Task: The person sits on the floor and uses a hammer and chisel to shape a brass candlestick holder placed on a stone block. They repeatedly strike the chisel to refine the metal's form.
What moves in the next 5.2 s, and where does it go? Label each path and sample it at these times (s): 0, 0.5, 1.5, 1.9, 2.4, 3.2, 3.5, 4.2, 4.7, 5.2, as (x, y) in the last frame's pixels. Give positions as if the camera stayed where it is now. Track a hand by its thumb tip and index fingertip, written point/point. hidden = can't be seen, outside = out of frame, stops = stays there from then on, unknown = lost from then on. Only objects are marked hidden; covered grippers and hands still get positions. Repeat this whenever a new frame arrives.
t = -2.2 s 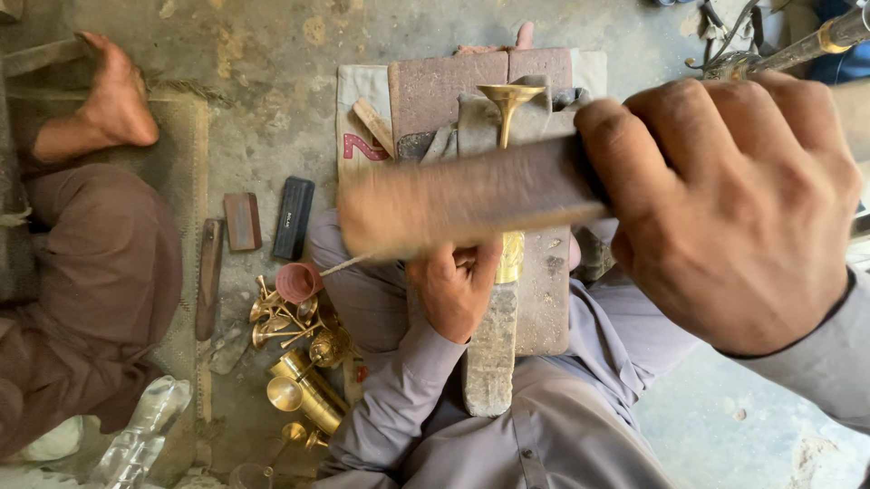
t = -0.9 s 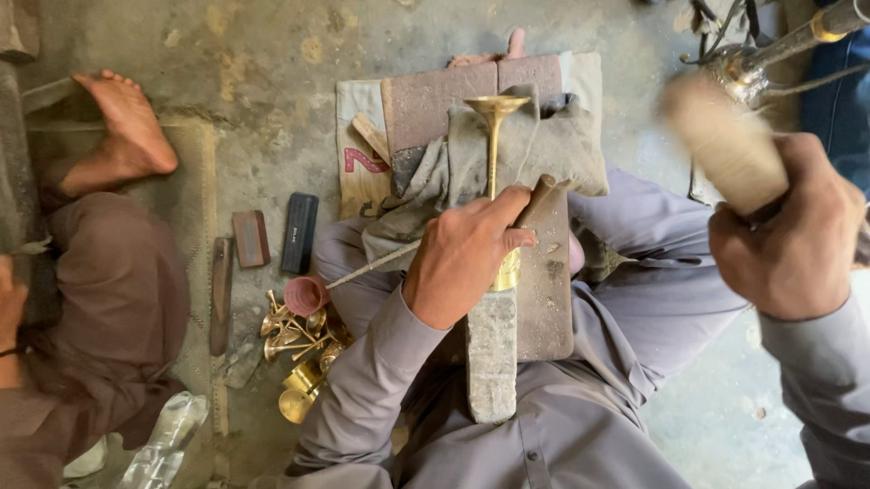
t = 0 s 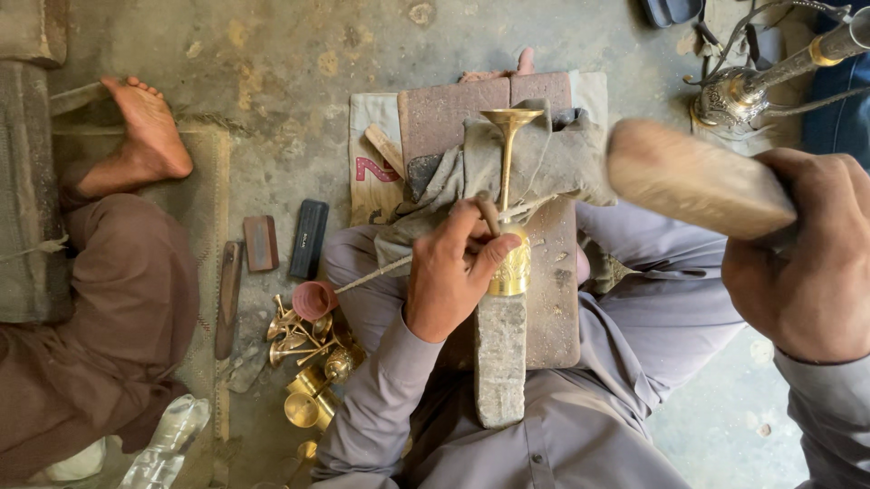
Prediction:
wooden striking bat: (741, 194) (632, 166) (599, 116) (707, 148) (764, 131) (592, 121) (554, 143) (478, 141) (489, 115) (637, 75)
small metal chisel: (491, 224) (492, 230) (486, 216) (536, 194) (562, 202) (495, 216) (464, 221) (464, 232) (470, 225) (489, 195)
left hand: (517, 234)/(492, 222) (517, 237)/(492, 228) (510, 219)/(485, 224) (546, 226)/(524, 195) (559, 233)/(557, 192) (515, 228)/(491, 211) (479, 224)/(467, 222) (483, 226)/(475, 235) (488, 222)/(476, 229) (510, 212)/(490, 203)
right hand: (763, 212)/(765, 180) (688, 164)/(660, 117) (608, 91)/(608, 80) (759, 176)/(730, 124) (717, 210)/(736, 157) (639, 119)/(597, 83) (613, 157)/(555, 93) (486, 107)/(481, 86) (503, 91)/(475, 77) (650, 70)/(627, 30)

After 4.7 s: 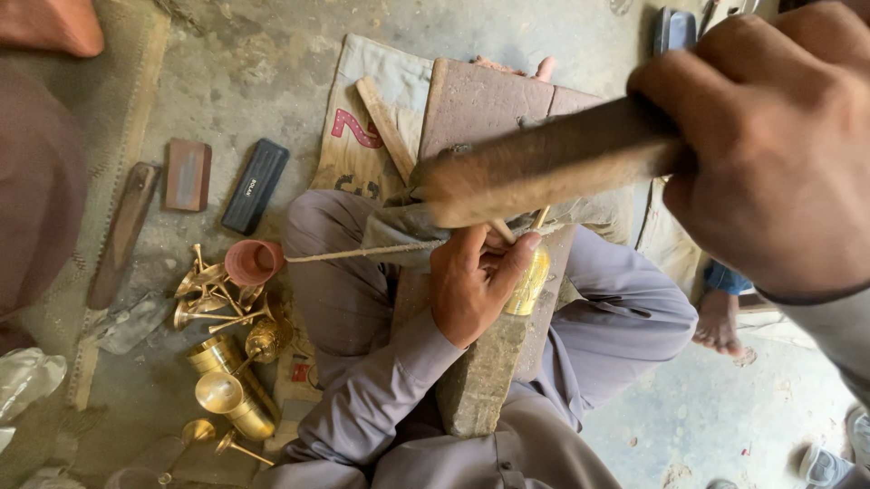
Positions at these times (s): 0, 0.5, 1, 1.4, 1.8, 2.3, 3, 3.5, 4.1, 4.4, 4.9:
wooden striking bat: (632, 140) (730, 147) (808, 212) (799, 142) (716, 180) (722, 155) (752, 141) (726, 236) (732, 257) (757, 249) (678, 243)
small metal chisel: (507, 236) (539, 211) (553, 195) (576, 209) (572, 215) (552, 214) (566, 219) (591, 237) (593, 237) (591, 248) (581, 242)
left hand: (533, 240)/(510, 242) (561, 235)/(536, 219) (574, 228)/(551, 195) (577, 247)/(573, 197) (575, 250)/(560, 211) (568, 252)/(550, 212) (576, 256)/(563, 215) (587, 271)/(586, 230) (585, 273)/(593, 224) (583, 281)/(575, 238) (581, 274)/(570, 236)
right hand: (656, 120)/(647, 94) (742, 147)/(744, 103) (793, 245)/(787, 201) (741, 230)/(745, 202) (734, 187)/(725, 154) (734, 175)/(728, 131) (725, 199)/(755, 126) (739, 273)/(748, 233) (712, 292)/(741, 262) (687, 301)/(707, 262) (706, 259)/(696, 234)

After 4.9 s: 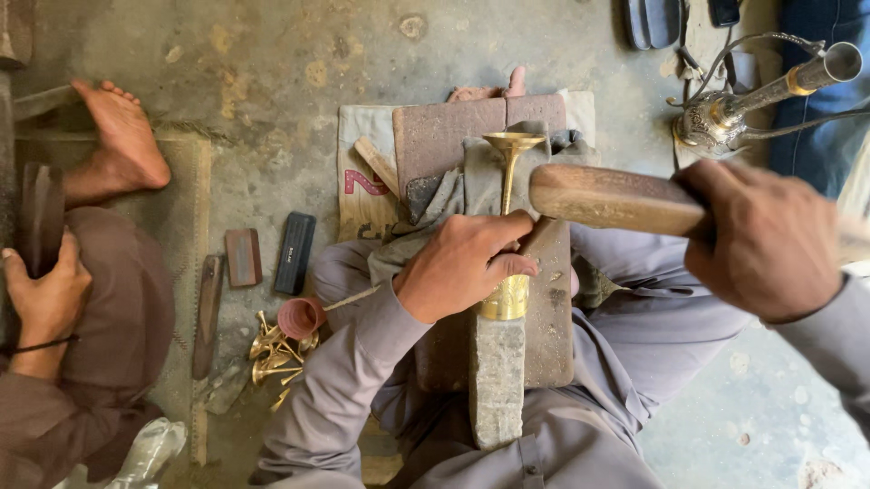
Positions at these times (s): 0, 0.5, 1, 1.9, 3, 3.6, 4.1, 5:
wooden striking bat: (673, 208) (721, 176) (747, 223) (718, 214) (670, 162) (641, 178) (639, 189) (708, 202)
small metal chisel: (536, 236) (532, 233) (559, 239) (550, 231) (547, 231) (545, 228) (543, 228) (545, 218)
left hand: (541, 268)/(524, 233) (540, 265)/(517, 234) (556, 272)/(553, 234) (555, 261)/(552, 217) (554, 260)/(550, 226) (552, 258)/(553, 226) (549, 258)/(557, 221) (559, 234)/(540, 204)
right hand: (709, 219)/(692, 193) (704, 230)/(712, 182) (694, 259)/(715, 240) (687, 254)/(700, 220) (645, 227)/(649, 190) (649, 222)/(647, 180) (653, 227)/(646, 192) (711, 259)/(729, 180)

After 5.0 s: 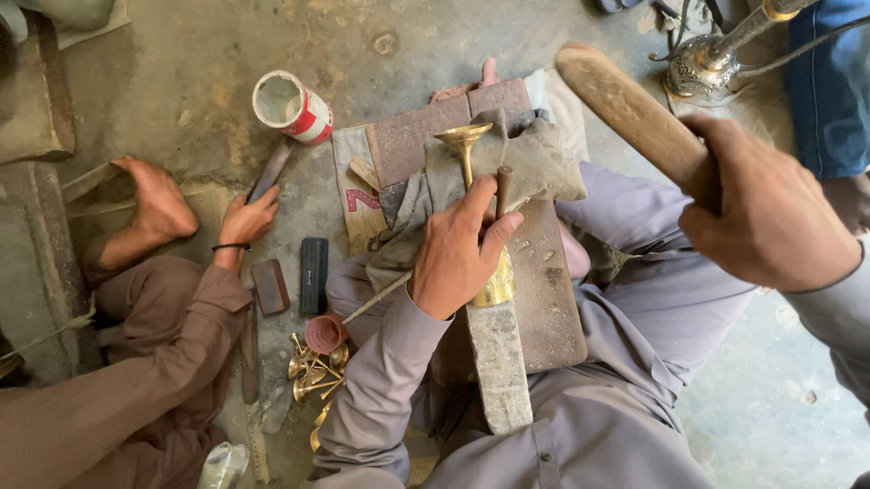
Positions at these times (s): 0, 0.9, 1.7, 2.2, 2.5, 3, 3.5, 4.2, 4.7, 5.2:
wooden striking bat: (673, 149) (658, 93) (654, 140) (644, 159) (588, 184) (574, 157) (566, 146) (549, 184) (584, 212) (567, 198)
small metal chisel: (502, 201) (506, 206) (504, 203) (497, 235) (504, 239) (499, 231) (499, 231) (500, 240) (501, 258) (499, 255)
left hand: (518, 214)/(496, 189) (524, 218)/(503, 204) (521, 219)/(505, 199) (520, 249)/(496, 237) (518, 251)/(499, 233) (517, 250)/(498, 234) (516, 251)/(499, 231) (517, 261)/(504, 242) (518, 269)/(513, 243) (518, 273)/(510, 249)
right hand: (690, 207)/(690, 121) (674, 159)/(685, 88) (681, 157)/(668, 113) (660, 204)/(711, 181) (629, 185)/(639, 177) (613, 186)/(608, 146) (599, 198)/(597, 162) (595, 210)/(602, 154) (613, 206)/(627, 191) (627, 213)/(614, 177)

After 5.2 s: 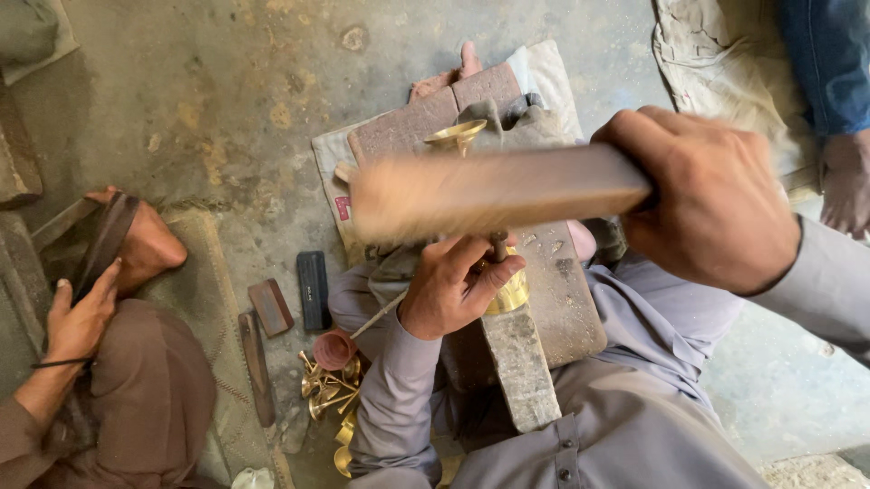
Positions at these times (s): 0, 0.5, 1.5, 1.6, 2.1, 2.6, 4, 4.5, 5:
wooden striking bat: (564, 183) (594, 197) (657, 132) (671, 116) (622, 150) (718, 204) (612, 113) (632, 111) (668, 154)
small metal chisel: (498, 250) (500, 260) (513, 230) (512, 233) (504, 222) (391, 244) (462, 211) (462, 215) (434, 216)
left hand: (520, 267)/(509, 242) (522, 269)/(515, 239) (526, 250)/(511, 224) (532, 252)/(513, 227) (521, 248)/(510, 223) (409, 247)/(398, 231) (486, 224)/(469, 208) (487, 225)/(472, 201) (457, 222)/(441, 210)
right hand: (630, 193)/(614, 157) (652, 191)/(643, 167) (660, 199)/(693, 148) (653, 180)/(681, 123) (649, 176)/(653, 132) (674, 269)/(691, 244) (635, 125)/(585, 82) (626, 114)/(593, 90) (718, 178)/(692, 128)

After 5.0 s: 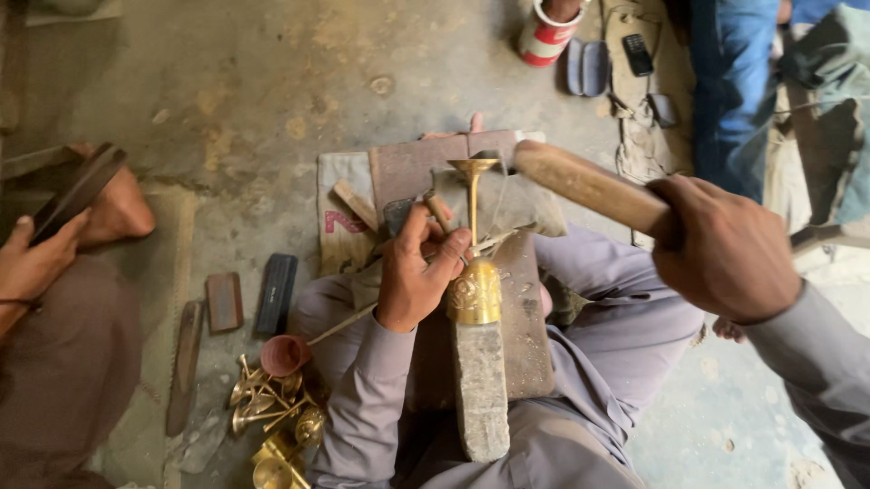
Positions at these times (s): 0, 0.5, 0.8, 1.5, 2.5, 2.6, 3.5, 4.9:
wooden striking bat: (632, 206) (651, 205) (654, 148) (609, 185) (628, 187) (631, 161) (620, 173) (623, 185)
small metal chisel: (444, 224) (474, 243) (481, 249) (483, 249) (482, 223) (484, 223) (485, 225) (484, 235)
left hand: (465, 232)/(451, 222) (493, 258)/(477, 243) (497, 263)/(482, 250) (498, 263)/(488, 243) (496, 252)/(476, 219) (497, 252)/(477, 221) (497, 254)/(475, 229) (492, 265)/(485, 230)
right hand: (665, 227)/(650, 190) (692, 223)/(676, 172) (628, 224)/(630, 174) (632, 189)/(612, 161) (662, 207)/(649, 159) (658, 196)/(646, 143) (654, 189)/(628, 145) (661, 198)/(636, 152)

